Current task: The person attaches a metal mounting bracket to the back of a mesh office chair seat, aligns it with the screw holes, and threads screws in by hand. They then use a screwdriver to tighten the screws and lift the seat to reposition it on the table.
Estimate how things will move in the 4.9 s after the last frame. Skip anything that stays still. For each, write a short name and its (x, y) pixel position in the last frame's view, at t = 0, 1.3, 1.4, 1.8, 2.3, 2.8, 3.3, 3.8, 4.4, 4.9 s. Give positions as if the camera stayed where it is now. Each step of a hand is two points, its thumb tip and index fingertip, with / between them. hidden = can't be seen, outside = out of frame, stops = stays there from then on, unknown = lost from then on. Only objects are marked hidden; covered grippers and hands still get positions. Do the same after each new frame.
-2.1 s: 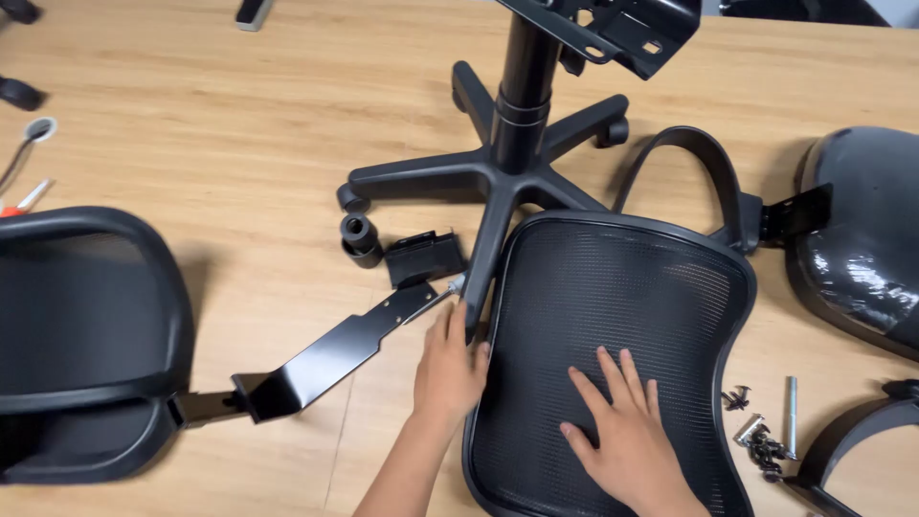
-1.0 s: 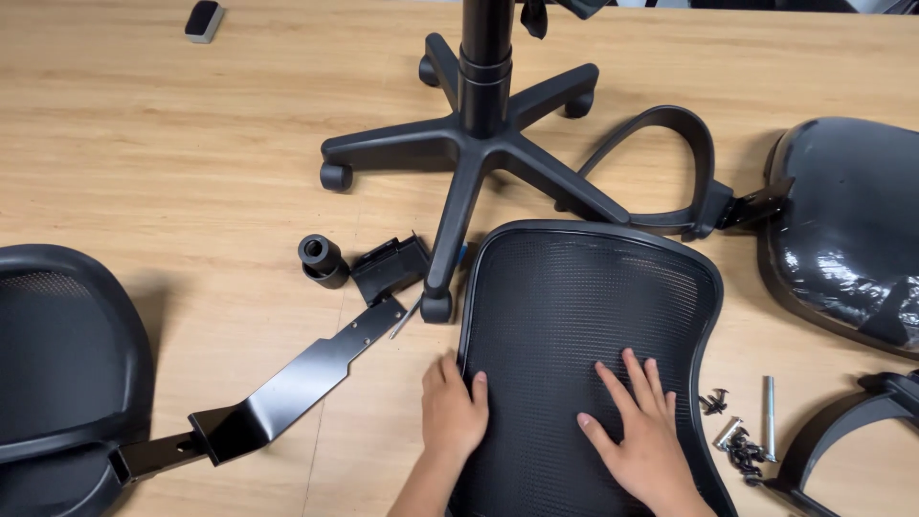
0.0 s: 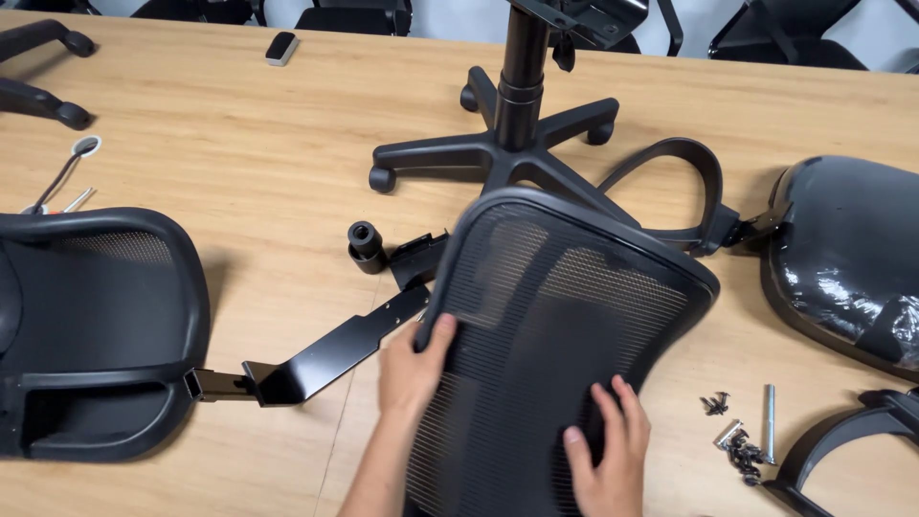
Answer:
black mesh chair back: (543, 366) (564, 433) (574, 433) (589, 411) (632, 344) (612, 323) (610, 335) (747, 328) (607, 316) (611, 319)
bent black metal mounting bracket: (324, 359) (324, 359) (324, 359) (324, 359) (324, 359) (324, 359) (324, 359) (450, 301) (322, 350) (332, 356)
left hand: (453, 313)/(442, 333) outside/(497, 433) outside/(509, 441) (613, 493)/(552, 398) (593, 419)/(573, 338) (542, 423)/(541, 354) (398, 394)/(391, 362) (376, 354)/(378, 341) (317, 387)/(313, 339) (344, 389)/(322, 340)
right hand: (571, 432)/(597, 389) (685, 420)/(689, 402) (704, 437)/(707, 416) (649, 444)/(645, 419) (612, 428)/(643, 402) (563, 430)/(583, 416) (561, 443)/(585, 421) (566, 424)/(592, 412) (560, 422)/(583, 403) (562, 425)/(586, 405)

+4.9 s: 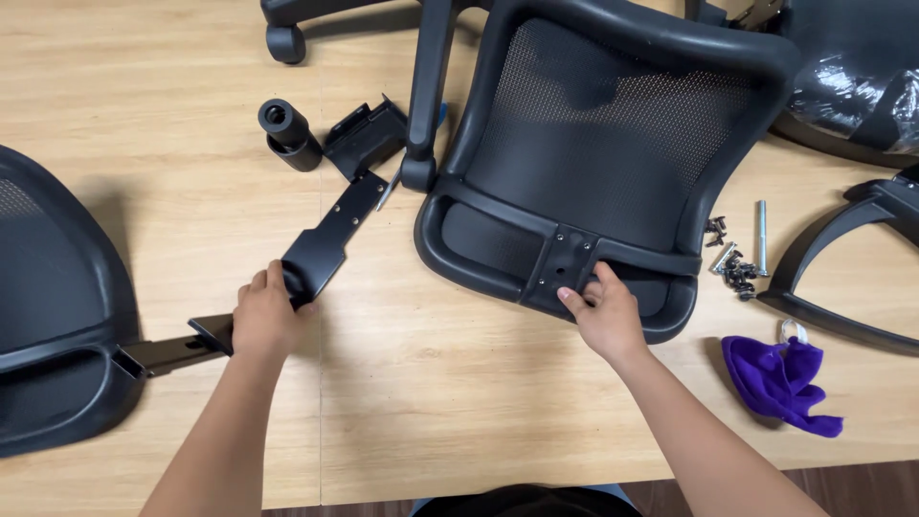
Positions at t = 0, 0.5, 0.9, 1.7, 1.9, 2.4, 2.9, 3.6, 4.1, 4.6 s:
bent black metal mounting bracket: (292, 280) (307, 337) (326, 360) (371, 390) (381, 393) (385, 393) (383, 399) (383, 404) stops
left hand: (315, 310)/(273, 264) (351, 340)/(290, 300) (376, 370)/(321, 324) (441, 381)/(383, 340) (450, 381)/(400, 334) (446, 378)/(428, 338) (459, 372)/(433, 337) (465, 386)/(438, 342) (461, 392)/(436, 359) (456, 413)/(444, 357)
right hand: (561, 290)/(581, 265) (560, 287)/(587, 260) (557, 285)/(579, 262) (553, 285)/(577, 262) (551, 286)/(570, 269) (552, 287)/(572, 268) (548, 293)/(580, 299) (521, 320)/(547, 326) (513, 378)/(486, 328) (512, 368)/(494, 329)

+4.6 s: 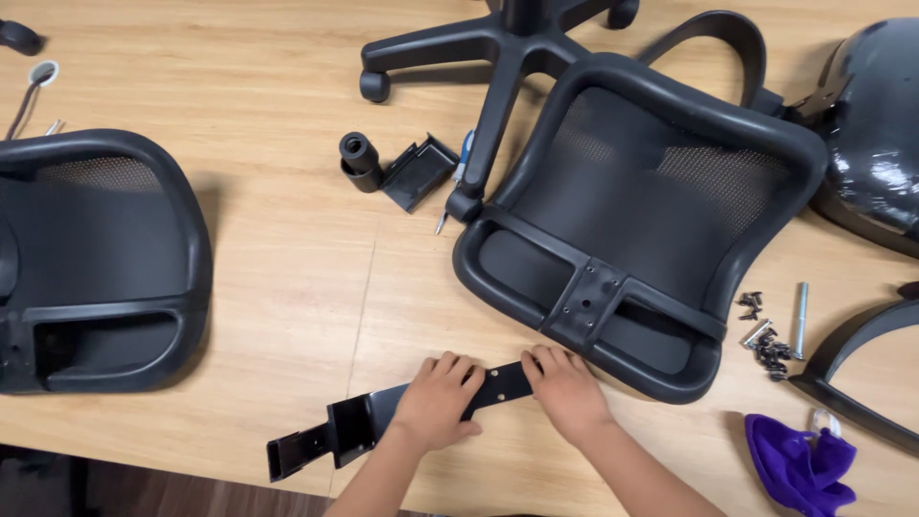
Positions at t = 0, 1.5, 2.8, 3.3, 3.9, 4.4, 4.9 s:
black mesh chair back: (636, 223) (636, 223) (636, 223) (641, 235) (651, 238) (653, 238) (680, 229)
bent black metal mounting bracket: (411, 405) (407, 406) (518, 386) (592, 399) (595, 385) (608, 382) (644, 376)
left hand: (479, 427)/(477, 371) (467, 437)/(472, 374) (565, 376)/(548, 383) (609, 354)/(602, 363) (596, 337)/(601, 355) (616, 299)/(591, 273) (673, 275)/(663, 289)
right hand: (540, 397)/(529, 356) (541, 411)/(530, 364) (656, 294)/(618, 295) (650, 301)/(631, 284) (657, 287)/(638, 290) (659, 286)/(642, 294) (693, 285)/(671, 289)

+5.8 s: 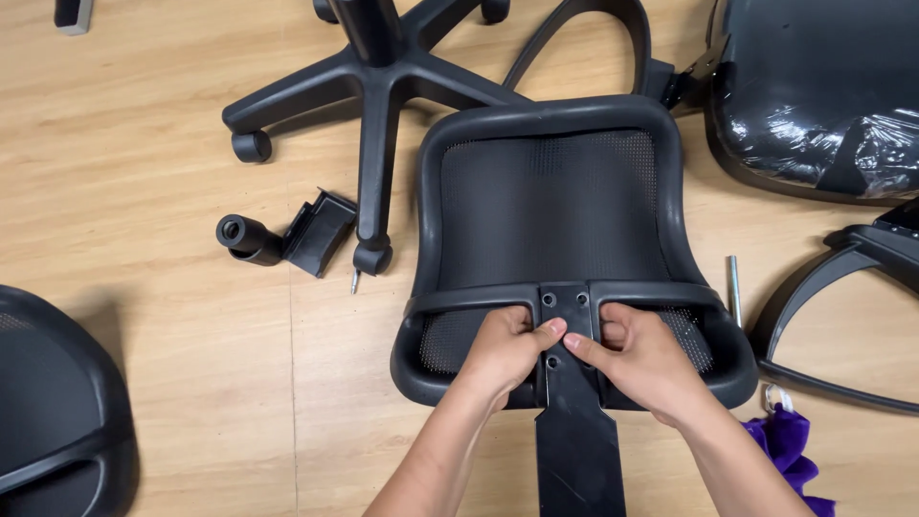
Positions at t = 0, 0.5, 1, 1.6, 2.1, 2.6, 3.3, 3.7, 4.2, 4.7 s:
bent black metal mounting bracket: (576, 424) (583, 411) (579, 406) (571, 407) (574, 406) (562, 409) (567, 428) (566, 422) stops
left hand: (562, 319)/(562, 329) (566, 313)/(555, 333) (559, 306)/(549, 338) (561, 309)/(553, 326) (561, 314)/(541, 328) (553, 310)/(554, 312) (551, 322)/(555, 321) stops
right hand: (571, 336)/(568, 328) (577, 333)/(574, 321) (574, 326)/(570, 321) (566, 335)/(569, 315) (578, 329)/(609, 315) (567, 391)/(569, 388) (561, 423)/(555, 415) (563, 422)/(558, 413) stops

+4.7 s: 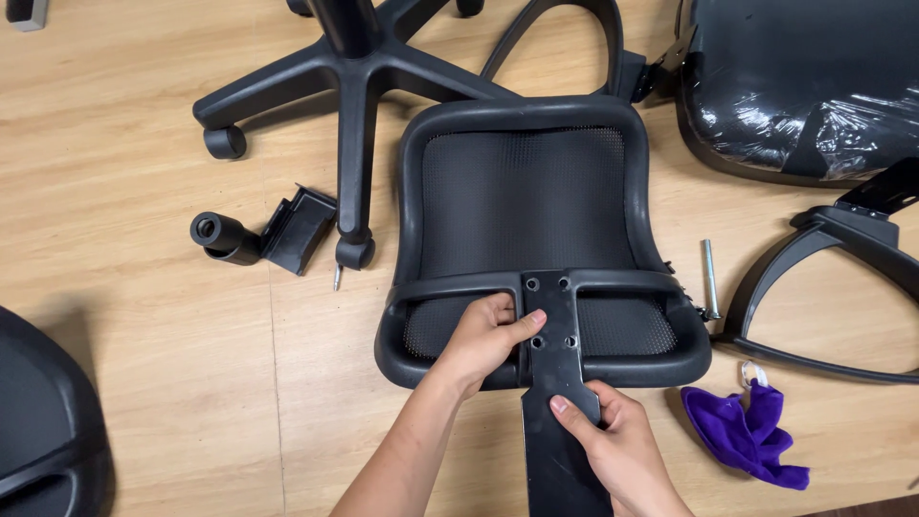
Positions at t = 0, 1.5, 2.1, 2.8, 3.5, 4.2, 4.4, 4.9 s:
black mesh chair back: (533, 241) (526, 240) (533, 228) (520, 215) (520, 229) (522, 234) (513, 240) (510, 246)
bent black metal mounting bracket: (560, 405) (560, 405) (546, 395) (546, 384) (538, 381) (536, 391) (529, 394) (530, 403)
left hand: (543, 314)/(543, 314) (543, 318)/(546, 313) (535, 309)/(536, 309) (545, 293)/(545, 296) (541, 293)/(540, 300) (532, 289)/(530, 302) (521, 295)/(518, 306) (519, 301)/(509, 315)
right hand: (556, 402)/(551, 401) (582, 310)/(583, 308) (559, 303)/(555, 322) (561, 304)/(549, 311) (552, 295)/(541, 307) (542, 292)/(539, 312) (531, 293)/(529, 314) (530, 302)/(534, 323)

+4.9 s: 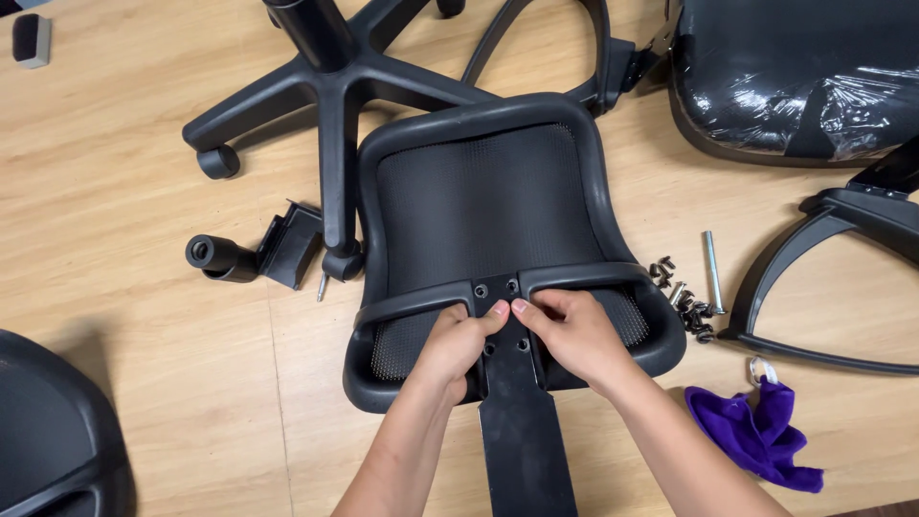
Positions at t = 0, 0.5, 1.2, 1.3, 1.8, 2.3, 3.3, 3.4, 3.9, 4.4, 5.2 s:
black mesh chair back: (494, 247) (494, 261) (499, 280) (498, 278) (497, 260) (505, 248) (503, 279) stops
bent black metal mounting bracket: (518, 405) (516, 421) (533, 441) (535, 439) (535, 392) (536, 408) (542, 459) (540, 460) (535, 451) stops
small black screw: hidden hidden hidden hidden hidden hidden hidden hidden hidden (659, 259) (538, 343)
left hand: (505, 302)/(498, 315) (502, 314)/(503, 325) (514, 327)/(526, 330) (515, 328)/(525, 330) (524, 319)/(531, 319) (517, 305)/(523, 322) (525, 361)/(530, 366) (525, 364)/(529, 369) (522, 361)/(520, 370) (524, 358)/(522, 372) (528, 357)/(527, 364)
right hand: (514, 304)/(521, 324) (515, 320)/(529, 344) (532, 337)/(531, 326) (528, 337)/(529, 327) (502, 445)/(517, 438) unknown

